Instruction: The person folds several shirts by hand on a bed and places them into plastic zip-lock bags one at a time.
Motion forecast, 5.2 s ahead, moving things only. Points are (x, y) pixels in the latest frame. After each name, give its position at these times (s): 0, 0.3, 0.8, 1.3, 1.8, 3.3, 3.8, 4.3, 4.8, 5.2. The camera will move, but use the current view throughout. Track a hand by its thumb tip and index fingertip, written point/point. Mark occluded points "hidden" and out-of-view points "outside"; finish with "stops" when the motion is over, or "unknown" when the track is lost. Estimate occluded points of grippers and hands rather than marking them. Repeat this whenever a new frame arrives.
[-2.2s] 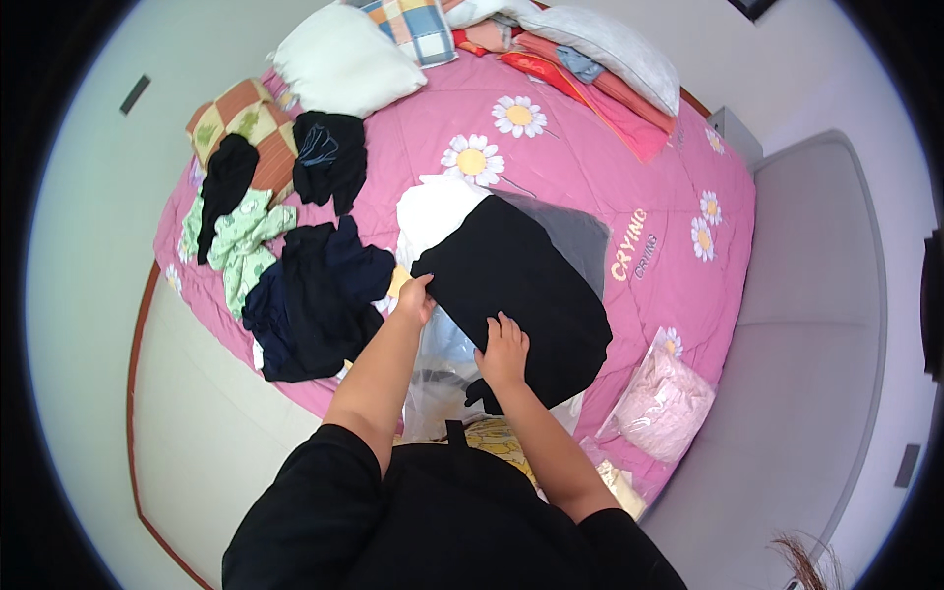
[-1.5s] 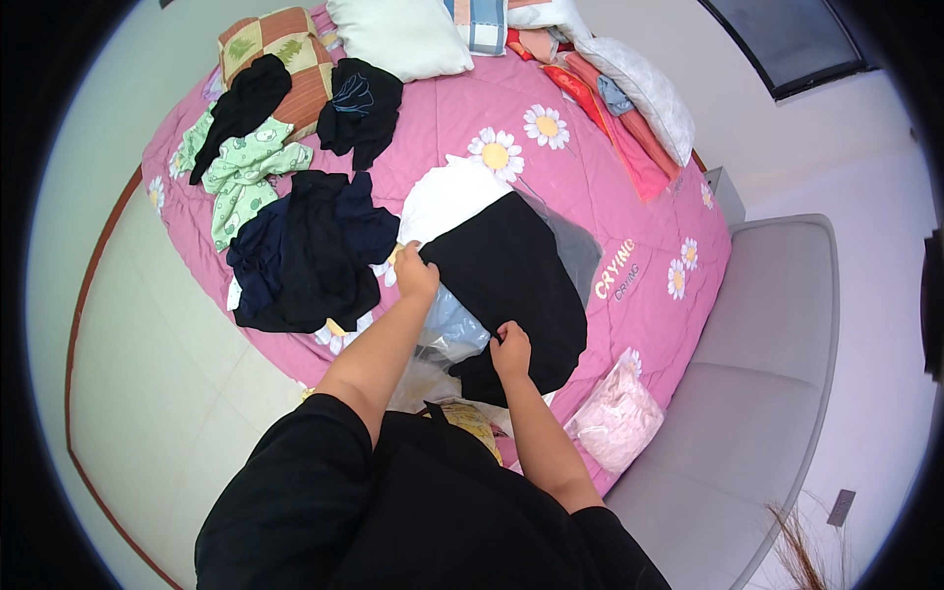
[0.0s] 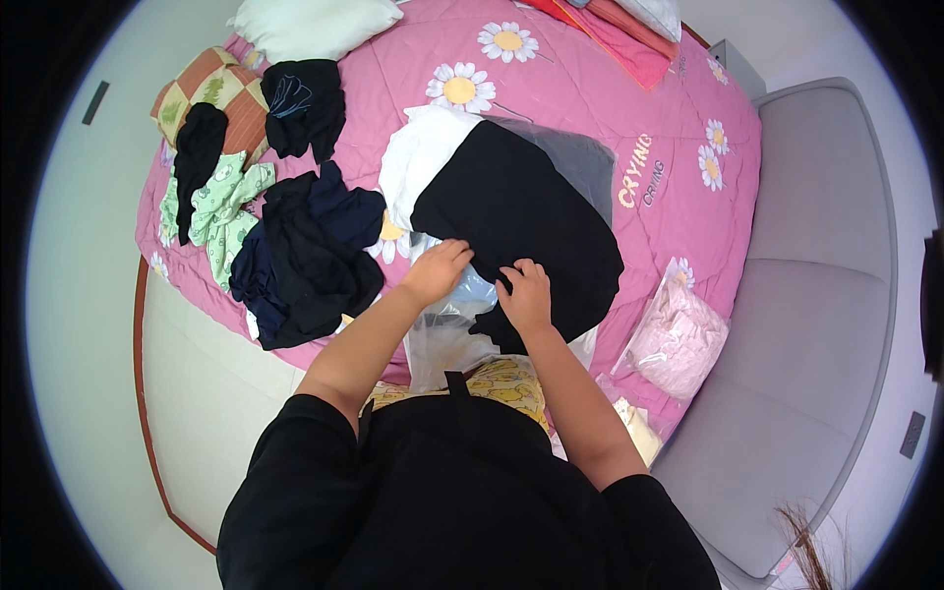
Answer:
black shirt with white hem: (504, 221) (507, 222) (507, 224) (491, 242) (486, 237) (488, 244) stops
left hand: (460, 273)/(469, 260) (443, 231)/(452, 220) (422, 235)/(426, 230) (396, 287)/(400, 278) (418, 269)/(416, 277) (406, 269)/(405, 257) (415, 250)/(413, 257) (407, 251)/(405, 256) (404, 250)/(408, 248) (402, 241)/(405, 241)
right hand: (504, 283)/(506, 269) (499, 285)/(501, 276) (506, 291)/(508, 285) (489, 317)/(489, 309) (487, 314)/(487, 311) (476, 290)/(476, 281) (479, 295)/(476, 288) (480, 309)/(476, 304) (478, 302)/(478, 298) (485, 318)/(485, 312)

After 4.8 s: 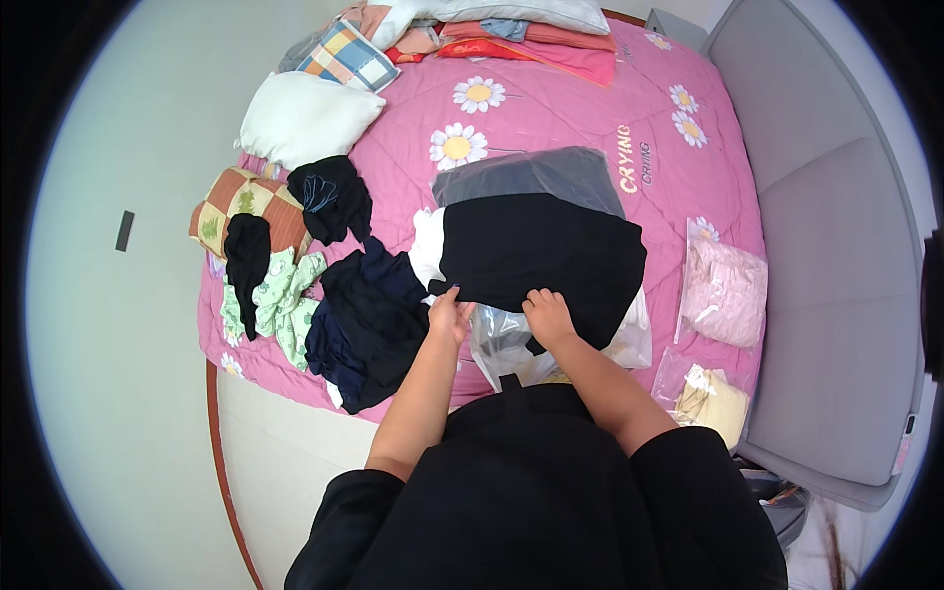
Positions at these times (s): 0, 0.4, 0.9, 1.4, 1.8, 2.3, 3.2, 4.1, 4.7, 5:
black shirt with white hem: (527, 257) (526, 258) (525, 254) (527, 253) (527, 254) (528, 254) (527, 255) (527, 258) (505, 271) (502, 274)
left hand: (455, 288)/(457, 286) (451, 283)/(454, 283) (435, 275)/(438, 277) (437, 271)/(438, 277) (438, 276)/(441, 279) (436, 278)/(439, 279) (434, 282)/(437, 282) (435, 245)/(430, 235) (393, 311)/(375, 303) (391, 308)/(377, 303)
right hand: (531, 313)/(530, 310) (540, 323)/(539, 318) (543, 314)/(539, 306) (542, 314)/(542, 307) (540, 300)/(540, 289) (516, 306)/(518, 297) (516, 315)/(517, 311) (525, 316)/(521, 302) (529, 317)/(523, 308) (535, 332)/(530, 318)

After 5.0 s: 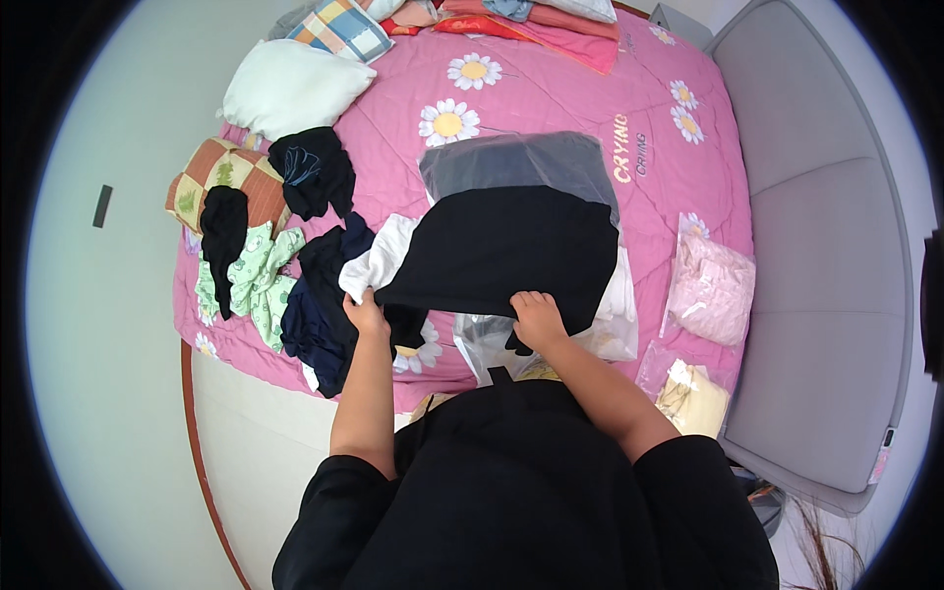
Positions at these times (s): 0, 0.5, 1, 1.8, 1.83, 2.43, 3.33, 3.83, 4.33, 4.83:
black shirt with white hem: (488, 257) (497, 263) (496, 267) (500, 265) (501, 265) (508, 269) (492, 258) (495, 256) (519, 247) (570, 243)
left hand: (371, 289)/(356, 283) (388, 311)/(393, 318) (439, 314)/(439, 314) (522, 339)/(516, 342) (523, 340)/(519, 344) (541, 333)/(540, 334) (503, 329)/(485, 300) (506, 318)/(489, 291) (568, 271)/(557, 237) (633, 279)/(624, 246)
right hand: (520, 319)/(515, 304) (581, 320)/(587, 316) (572, 322)/(576, 318) (578, 345)/(573, 341) (580, 345)/(573, 341) (618, 323)/(609, 322) (591, 281)/(596, 287) (613, 254)/(598, 255) (636, 232)/(618, 233) (705, 234)/(686, 228)

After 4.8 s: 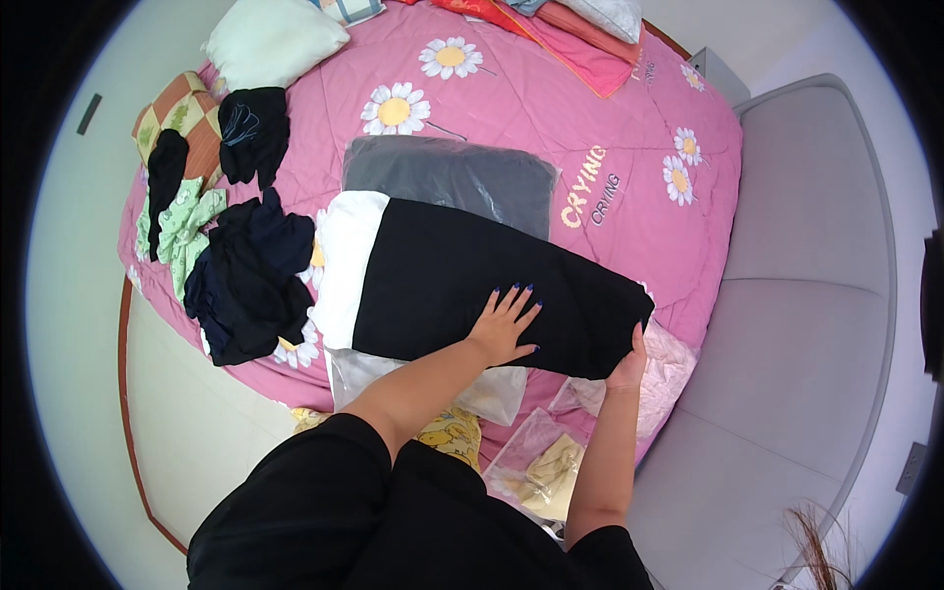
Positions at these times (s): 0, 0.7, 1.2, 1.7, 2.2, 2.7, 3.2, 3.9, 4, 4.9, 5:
black shirt with white hem: (472, 285) (416, 276) (421, 277) (419, 282) (415, 279) (417, 277) (416, 281) (430, 280) (436, 283) (408, 277) (410, 280)
left hand: (533, 346)/(536, 305) (412, 280)/(404, 258) (415, 288)/(407, 247) (410, 290)/(404, 248) (405, 286)/(398, 245) (404, 281)/(398, 242) (418, 298)/(409, 250) (450, 346)/(449, 277) (466, 351)/(467, 283) (404, 276)/(403, 260) (409, 294)/(399, 260)
right hand: (638, 323)/(620, 307) (458, 290)/(474, 275) (515, 265)/(520, 249) (527, 241)/(523, 234) (488, 358)/(501, 339) (478, 366)/(486, 368) (489, 341)/(499, 339) (528, 317)/(521, 307) (546, 322)/(536, 318) (395, 306)/(420, 271) (461, 297)/(477, 284)

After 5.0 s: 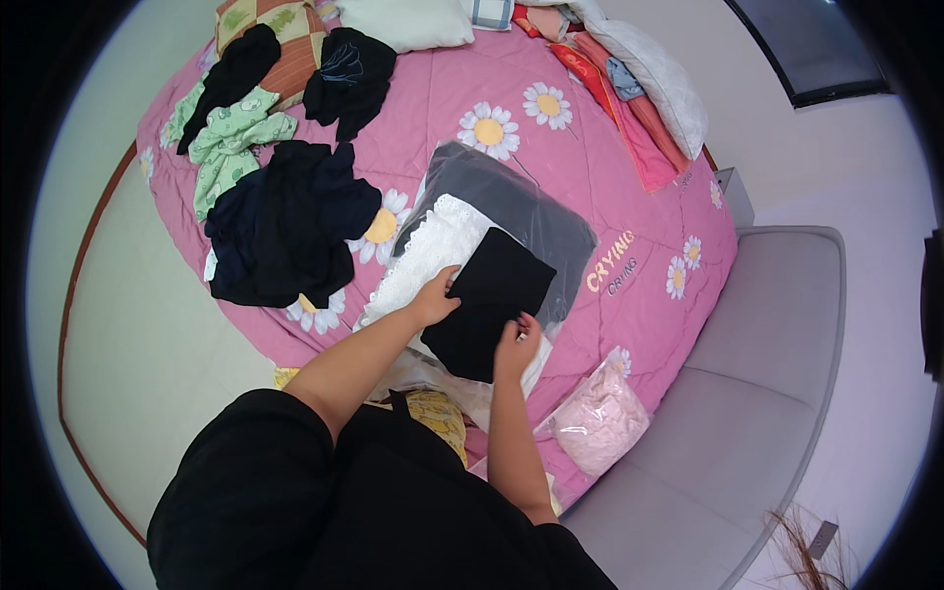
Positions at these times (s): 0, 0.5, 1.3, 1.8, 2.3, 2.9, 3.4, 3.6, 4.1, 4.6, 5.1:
black shirt with white hem: (466, 291) (467, 292) (466, 300) (459, 298) (483, 301) (470, 294) (484, 308) (517, 327) (482, 302) (458, 315) (465, 314)
left hand: (462, 302)/(461, 269) (497, 322)/(514, 296) (529, 284)/(534, 257) (524, 259)/(521, 255) (537, 270)/(543, 252) (473, 321)/(490, 289) (479, 339)/(487, 307) (512, 348)/(515, 321) (458, 287)/(464, 293) (425, 303)/(429, 298) (428, 297)/(427, 288)
right hand: (507, 322)/(522, 315) (490, 353)/(490, 354) (495, 356)/(490, 356) (460, 387)/(468, 382) (474, 399)/(489, 391) (487, 387)/(492, 383) (524, 342)/(529, 318) (553, 358)/(562, 329) (437, 324)/(468, 291) (480, 337)/(491, 331) (486, 340)/(500, 321)

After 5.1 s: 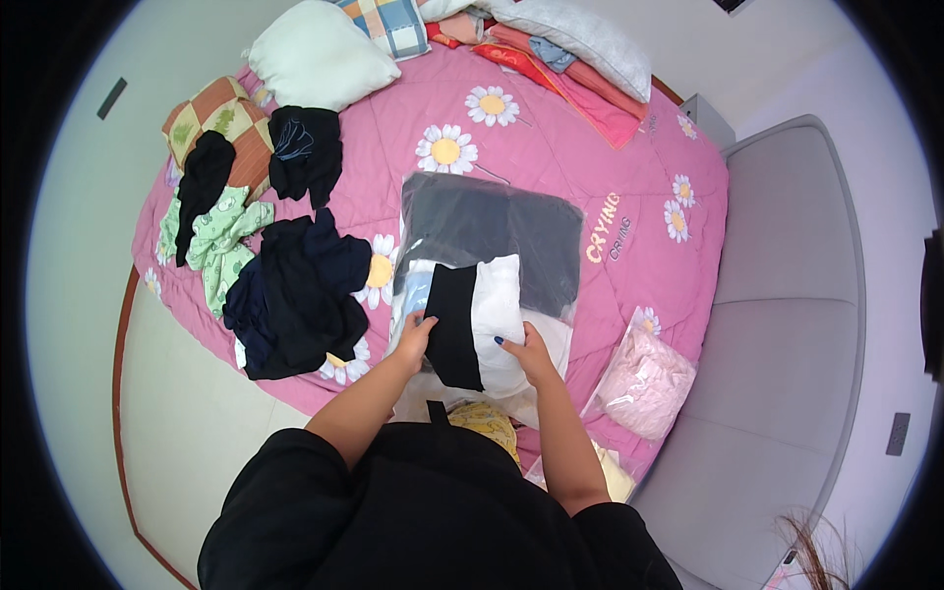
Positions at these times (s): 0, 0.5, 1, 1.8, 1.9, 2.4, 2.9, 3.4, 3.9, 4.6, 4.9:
black shirt with white hem: (474, 324) (439, 351) (399, 374) (490, 471) (513, 481) (535, 454) (521, 460) (491, 431) (522, 413) (517, 418) (505, 414)
large clear zip-lock bag of clothes: (484, 295) (484, 295) (484, 295) (484, 295) (484, 295) (484, 295) (489, 308) (504, 315) (508, 302) (516, 310) (527, 315)
left hand: (434, 321)/(432, 313) (440, 295)/(448, 272) (385, 298)/(428, 316) (412, 401)/(419, 381) (416, 407)/(424, 388) (473, 418)/(495, 394) (498, 391)/(508, 382) (521, 409)/(532, 402) (508, 401)/(519, 381) (518, 401)/(528, 394) (526, 419)/(532, 414)
right hand: (500, 342)/(508, 321) (447, 342)/(462, 276) (370, 339)/(387, 288) (504, 493)/(530, 470) (524, 500)/(548, 484) (550, 463)/(563, 444) (539, 466)/(535, 441) (516, 434)/(518, 410) (543, 420)/(547, 402) (527, 430)/(543, 408) (510, 420)/(525, 393)

